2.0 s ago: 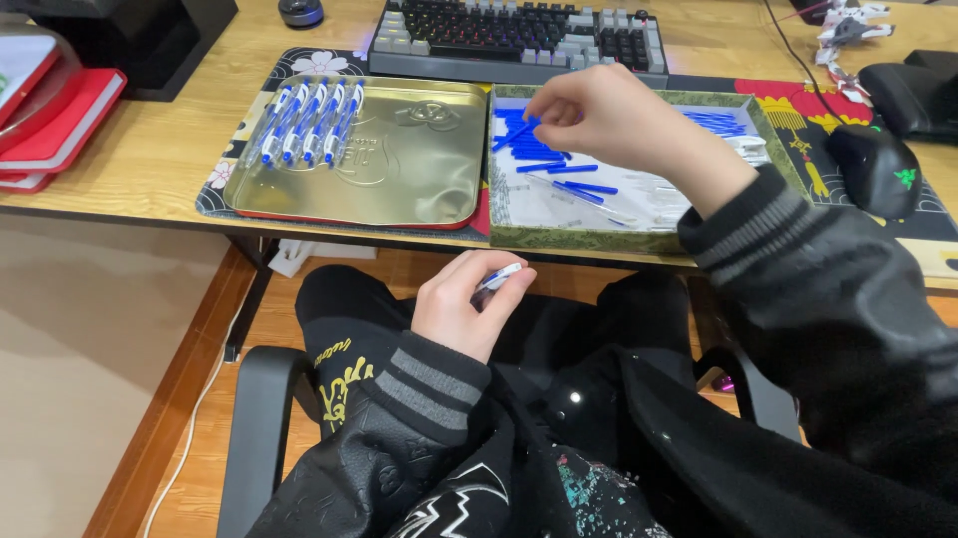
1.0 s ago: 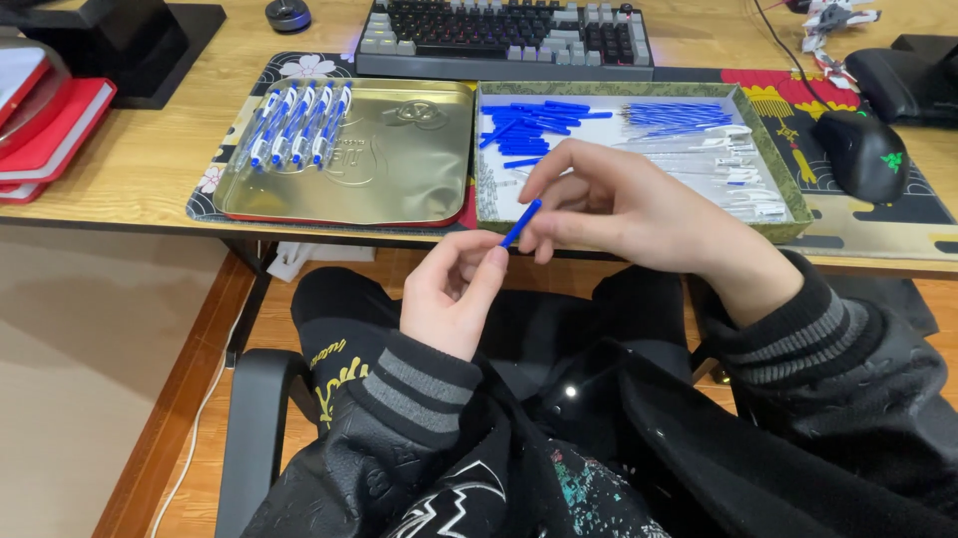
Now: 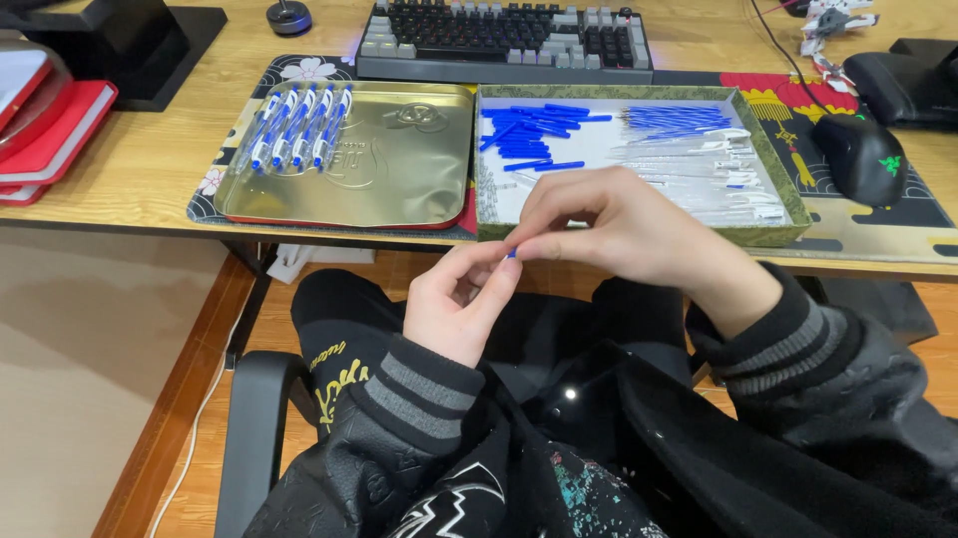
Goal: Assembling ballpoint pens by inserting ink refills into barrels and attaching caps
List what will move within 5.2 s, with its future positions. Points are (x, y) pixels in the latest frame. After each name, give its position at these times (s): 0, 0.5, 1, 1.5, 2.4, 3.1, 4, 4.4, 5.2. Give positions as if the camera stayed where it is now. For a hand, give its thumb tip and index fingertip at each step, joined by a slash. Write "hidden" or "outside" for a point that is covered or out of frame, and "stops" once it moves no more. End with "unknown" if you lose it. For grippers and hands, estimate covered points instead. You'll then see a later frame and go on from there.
clear pen barrel with white clip: (491, 273) (514, 266) (536, 259) (561, 281) (549, 290) (398, 172) (402, 157) (375, 124) (348, 114)
blue pen plunger cap: (512, 254) (533, 248) (553, 242) (589, 272) (568, 281) (375, 126) hidden hidden hidden
left hand: (515, 263)/(518, 252) (517, 269)/(521, 260) (518, 266)/(532, 260) (557, 289)/(558, 281) (548, 286)/(549, 286) (402, 170)/(393, 154) (367, 182)/(375, 171) (380, 158)/(364, 160) (367, 153)/(344, 154)
right hand: (521, 253)/(510, 247) (536, 281)/(499, 257) (552, 254)/(542, 234) (547, 263)/(546, 170) (568, 241)/(573, 164) (578, 239)/(570, 191) (563, 256)/(548, 212) (557, 260)/(539, 225) (625, 197)/(607, 201)

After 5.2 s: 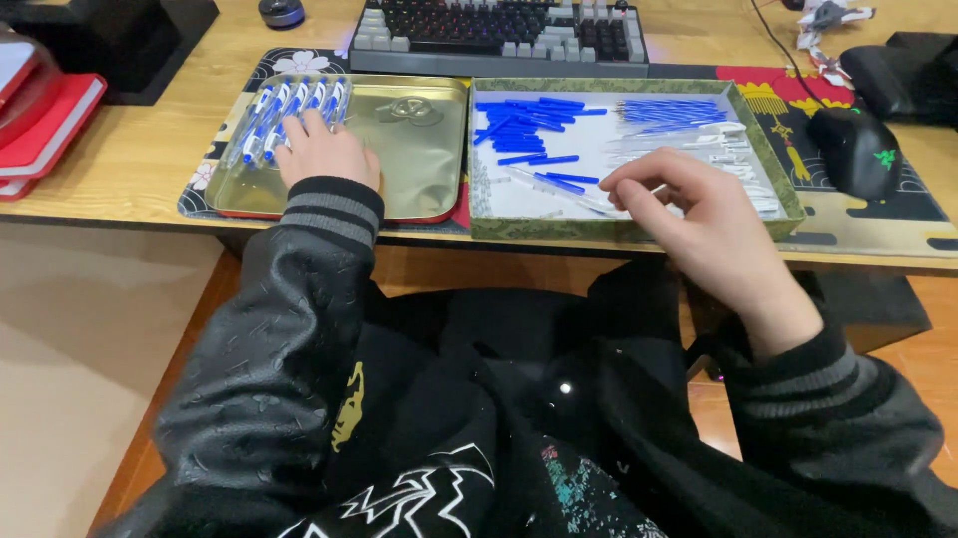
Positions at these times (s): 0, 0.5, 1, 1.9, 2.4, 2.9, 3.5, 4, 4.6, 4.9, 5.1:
clear pen barrel with white clip: hidden hidden hidden (572, 177) (431, 194) (447, 308) (402, 325) (409, 315) (451, 247) (456, 257) (461, 251)
tiny metal spring: hidden hidden hidden hidden hidden hidden hidden hidden (497, 155) (470, 239) (479, 231)
left hand: (361, 148)/(337, 149) (360, 146)/(338, 140) (440, 180)/(436, 160) (495, 248)/(504, 213) (385, 204)/(398, 194) (401, 203)/(437, 257) (360, 197)/(397, 272) (378, 204)/(416, 249) (466, 240)/(474, 222) (480, 245)/(488, 214) (484, 244)/(489, 217)
right hand: (620, 191)/(602, 196) (638, 202)/(643, 209) (640, 208)/(639, 209) (600, 147)/(609, 139) (534, 158)/(520, 169) (501, 217)/(491, 213) (518, 217)/(521, 217) (504, 212)/(521, 208) (506, 169)/(492, 164) (482, 242)/(461, 237) (487, 233)/(472, 225)

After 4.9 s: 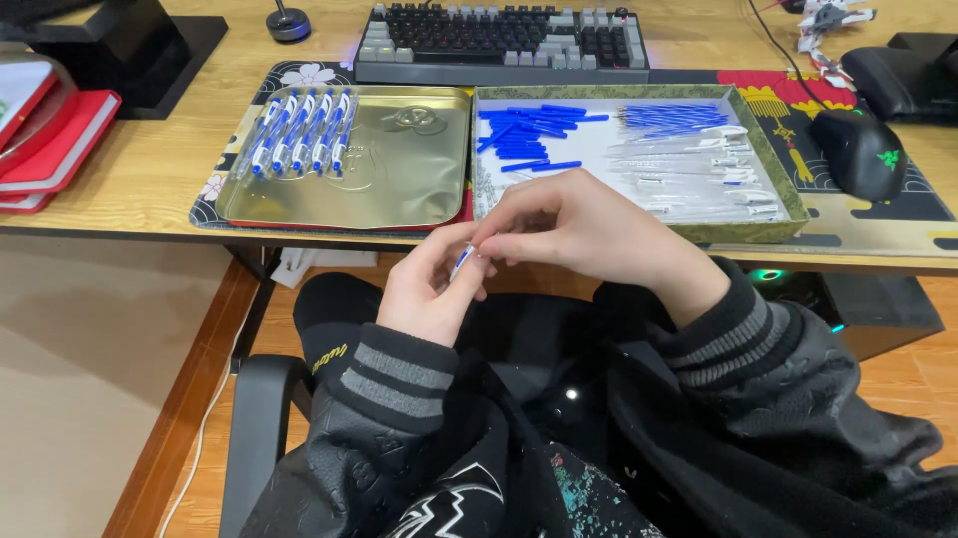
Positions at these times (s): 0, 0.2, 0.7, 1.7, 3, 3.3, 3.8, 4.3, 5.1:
clear pen barrel with white clip: (461, 263) (466, 257) (469, 256) (485, 267) (455, 269) (459, 273) (482, 280) (476, 281) (477, 288)
thin blue ink refill: hidden hidden hidden hidden (537, 216) (537, 227) (502, 270) (479, 278) (481, 285)
left hand: (485, 251)/(492, 221) (488, 250)/(494, 223) (484, 248)/(494, 230) (503, 260)/(515, 252) (485, 254)/(486, 252) (490, 256)/(492, 258) (514, 270)/(514, 269) (509, 266)/(510, 268) (511, 276)/(512, 270)
right hand: (487, 248)/(466, 243) (491, 239)/(477, 231) (486, 238)/(468, 233) (679, 123)/(677, 128) (554, 202)/(554, 213) (558, 204)/(552, 219) (579, 210)/(539, 186) (838, 131)/(849, 118) (544, 152)/(543, 129)

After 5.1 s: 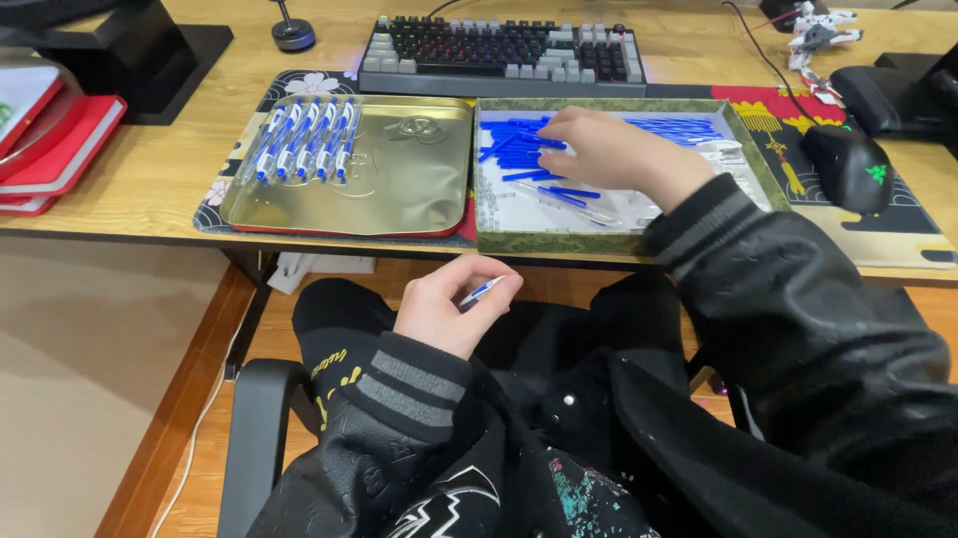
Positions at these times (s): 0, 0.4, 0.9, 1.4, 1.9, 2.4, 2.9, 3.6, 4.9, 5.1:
clear pen barrel with white clip: (479, 293) (479, 295) (483, 296) (468, 290) (520, 319) (524, 314) (522, 310) (523, 308) (569, 297) (573, 301)
thin blue ink refill: (484, 290) (483, 292) (487, 293) (472, 287) hidden hidden hidden hidden (555, 300) (558, 303)
blue pen plunger cap: hidden hidden hidden (525, 206) (584, 301) (584, 297) (570, 292) hidden (601, 292) (606, 295)
left hand: (513, 281)/(514, 275) (515, 283)/(513, 284) (520, 284)/(520, 290) (505, 273)/(517, 265) (555, 297)/(566, 291) (556, 305)/(563, 297) (556, 300)/(559, 295) stops
right hand: (544, 160)/(543, 139) (542, 147)/(535, 139) (561, 142)/(545, 151) (528, 211)/(512, 208) (587, 297)/(573, 292) (583, 298)/(569, 290) (585, 290)/(584, 275) (569, 305)/(558, 296) (621, 265)/(558, 282) (616, 271)/(557, 288)

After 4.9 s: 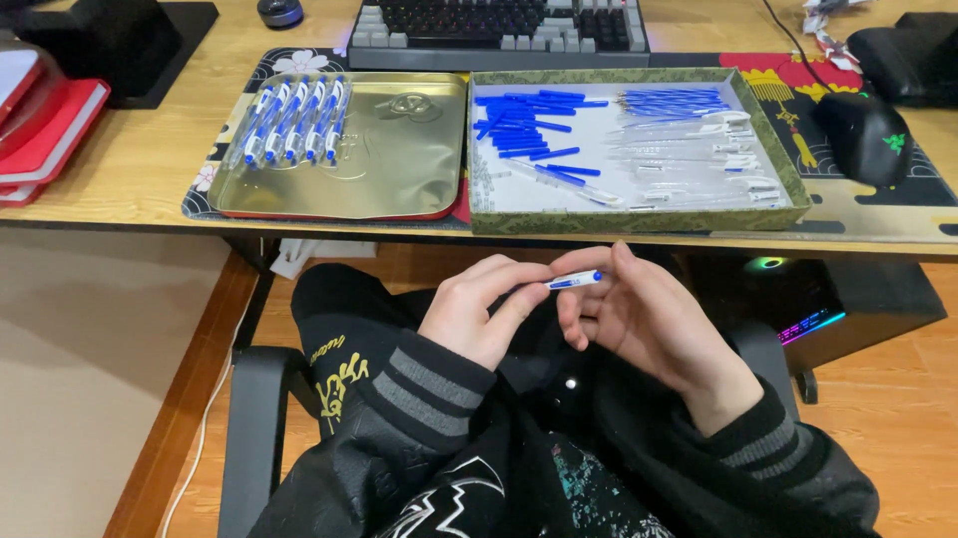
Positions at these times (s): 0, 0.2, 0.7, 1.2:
right hand: (616, 248)/(552, 267) (611, 255)/(551, 274) (606, 264)/(562, 282) (612, 258)/(553, 276)

